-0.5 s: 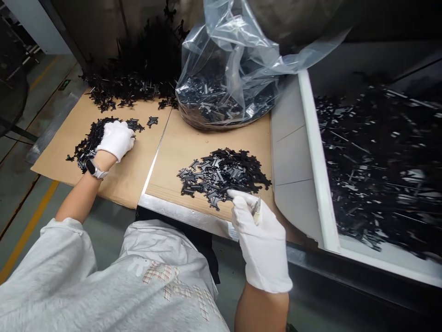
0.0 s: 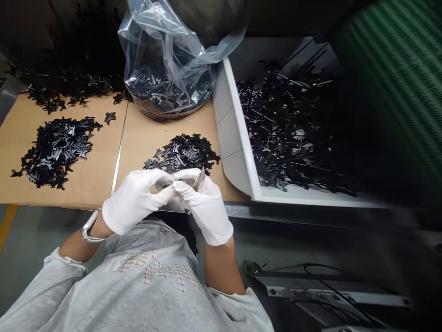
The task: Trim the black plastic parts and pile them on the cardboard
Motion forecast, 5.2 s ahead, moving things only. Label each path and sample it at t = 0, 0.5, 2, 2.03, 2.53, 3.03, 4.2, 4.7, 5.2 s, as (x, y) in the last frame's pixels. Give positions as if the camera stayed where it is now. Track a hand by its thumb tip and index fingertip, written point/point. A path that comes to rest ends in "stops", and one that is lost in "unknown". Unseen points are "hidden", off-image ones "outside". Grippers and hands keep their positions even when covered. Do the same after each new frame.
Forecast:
small metal trimming blade: (199, 180) (186, 193) (200, 201) (200, 200) (192, 205) (168, 206) (186, 211) hidden hidden
black plastic part: (166, 184) (169, 192) (166, 216) (166, 216) (161, 202) (160, 207) (158, 190) (150, 174) (146, 164)
left hand: (170, 186)/(169, 187) (170, 187)/(163, 206) (171, 208)/(172, 237) (171, 208)/(172, 237) (158, 193)/(155, 213) (157, 195)/(148, 224) (156, 185)/(154, 202) (162, 154)/(149, 158) (90, 148)/(90, 144)
right hand: (169, 181)/(171, 179) (181, 205)/(172, 171) (163, 205)/(173, 207) (164, 205)/(174, 207) (191, 203)/(167, 180) (167, 213)/(152, 188) (176, 214)/(175, 175) unknown

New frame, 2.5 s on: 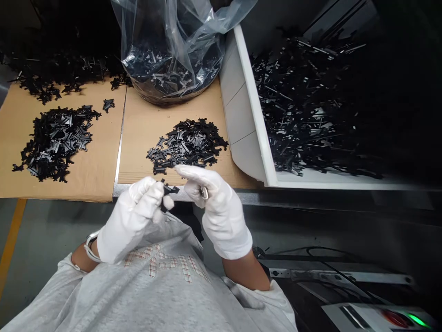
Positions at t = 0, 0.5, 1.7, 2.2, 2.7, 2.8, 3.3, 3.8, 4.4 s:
small metal trimming blade: (204, 193) (176, 195) (196, 200) hidden hidden hidden hidden (216, 171) (194, 206)
black plastic part: (168, 192) (167, 197) (164, 179) (154, 163) (149, 153) stops
black plastic part: hidden hidden hidden hidden hidden hidden hidden (180, 176) (179, 199)
left hand: (164, 182)/(162, 203) (164, 184)/(154, 215) (162, 174)/(160, 191) (166, 142)/(151, 147) (90, 140)/(90, 136) (92, 141)/(89, 140) (81, 117)/(79, 125) (166, 178)/(173, 176) (180, 187)/(177, 206)
right hand: (202, 191)/(173, 167) (175, 203)/(158, 177) (185, 204)/(182, 162) unknown

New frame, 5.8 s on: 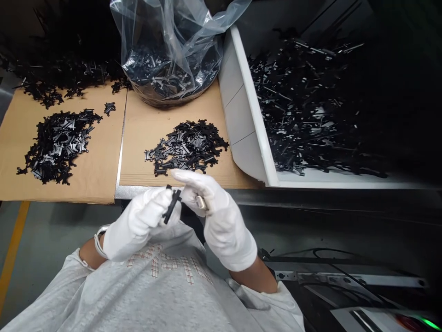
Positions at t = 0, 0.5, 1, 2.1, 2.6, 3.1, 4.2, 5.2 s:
small metal trimming blade: (201, 202) (179, 224) (180, 229) (181, 236) (203, 206) (211, 193) (215, 200) (185, 210)
black plastic part: (171, 205) (175, 213) (175, 224) (178, 227) (176, 220) (176, 210) (181, 205) (171, 216)
left hand: (176, 189)/(164, 218) (191, 200)/(169, 228) (185, 207)/(174, 236) (183, 213)/(176, 245) unknown
right hand: (199, 211)/(170, 174) (180, 234)/(163, 174) (173, 240)/(156, 194) (172, 254)/(157, 195) (183, 220)/(168, 192) (177, 200)/(188, 206) (189, 201)/(183, 202) (179, 207)/(168, 182)

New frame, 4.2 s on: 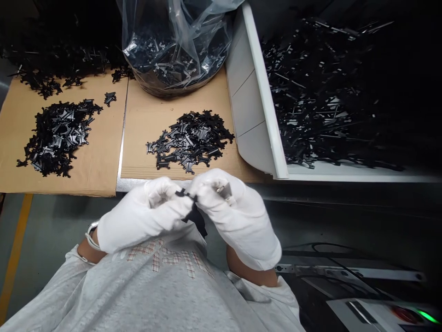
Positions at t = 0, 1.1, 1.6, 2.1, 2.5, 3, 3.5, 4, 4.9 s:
small metal trimming blade: (224, 191) (190, 202) hidden hidden hidden (206, 172) (218, 175) (207, 202) (238, 206)
black plastic part: (186, 196) (176, 208) hidden hidden hidden hidden hidden hidden hidden
black plastic part: hidden hidden hidden hidden hidden (172, 170) (185, 185) (193, 205) (191, 213)
left hand: (191, 195)/(171, 206) (179, 203)/(161, 217) (163, 153)/(154, 157) (88, 141)/(80, 142) (89, 139)/(85, 147) (175, 172)/(174, 173) (187, 170)/(176, 194) (206, 180)/(199, 198) (205, 187)/(189, 214)
right hand: (195, 192)/(188, 194) (184, 199)/(172, 173) unknown

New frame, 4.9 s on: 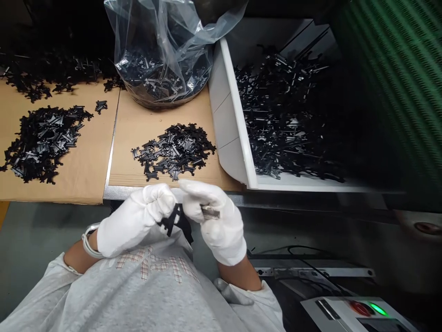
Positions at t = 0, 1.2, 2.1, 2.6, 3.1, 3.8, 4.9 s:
small metal trimming blade: (210, 212) (171, 198) hidden hidden hidden hidden (189, 231)
black plastic part: (171, 219) (166, 204) hidden hidden hidden hidden hidden
left hand: (182, 196)/(170, 220) (169, 199)/(154, 209) (151, 151)/(144, 159) (82, 131)/(70, 137) (73, 129)/(76, 135) (89, 147)/(84, 149) (189, 212)/(193, 224)
right hand: (197, 228)/(167, 182) (175, 207)/(159, 181) (206, 185)/(197, 164) (201, 181)/(195, 164) (198, 184)/(189, 167) (191, 182)/(180, 171) (184, 242)/(163, 195)

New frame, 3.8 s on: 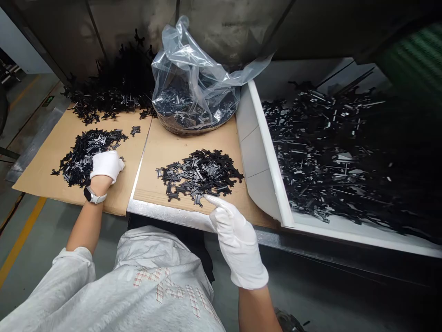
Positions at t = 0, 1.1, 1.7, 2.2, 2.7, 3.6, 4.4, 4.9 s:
small metal trimming blade: hidden (212, 255) (205, 263) (202, 258) (226, 235) (220, 223) hidden hidden
black plastic part: hidden (204, 245) (202, 256) (200, 253) (198, 247) (198, 222) (195, 237) hidden
left hand: (121, 162)/(116, 163) (213, 237)/(216, 251) (212, 245)/(199, 262) (209, 245)/(196, 269) unknown
right hand: (215, 210)/(204, 197) (206, 264)/(189, 216) (196, 261)/(182, 227) (191, 251)/(174, 228) (198, 236)/(191, 230) (207, 219)/(197, 223) (201, 238)/(181, 215) (244, 208)/(235, 194)

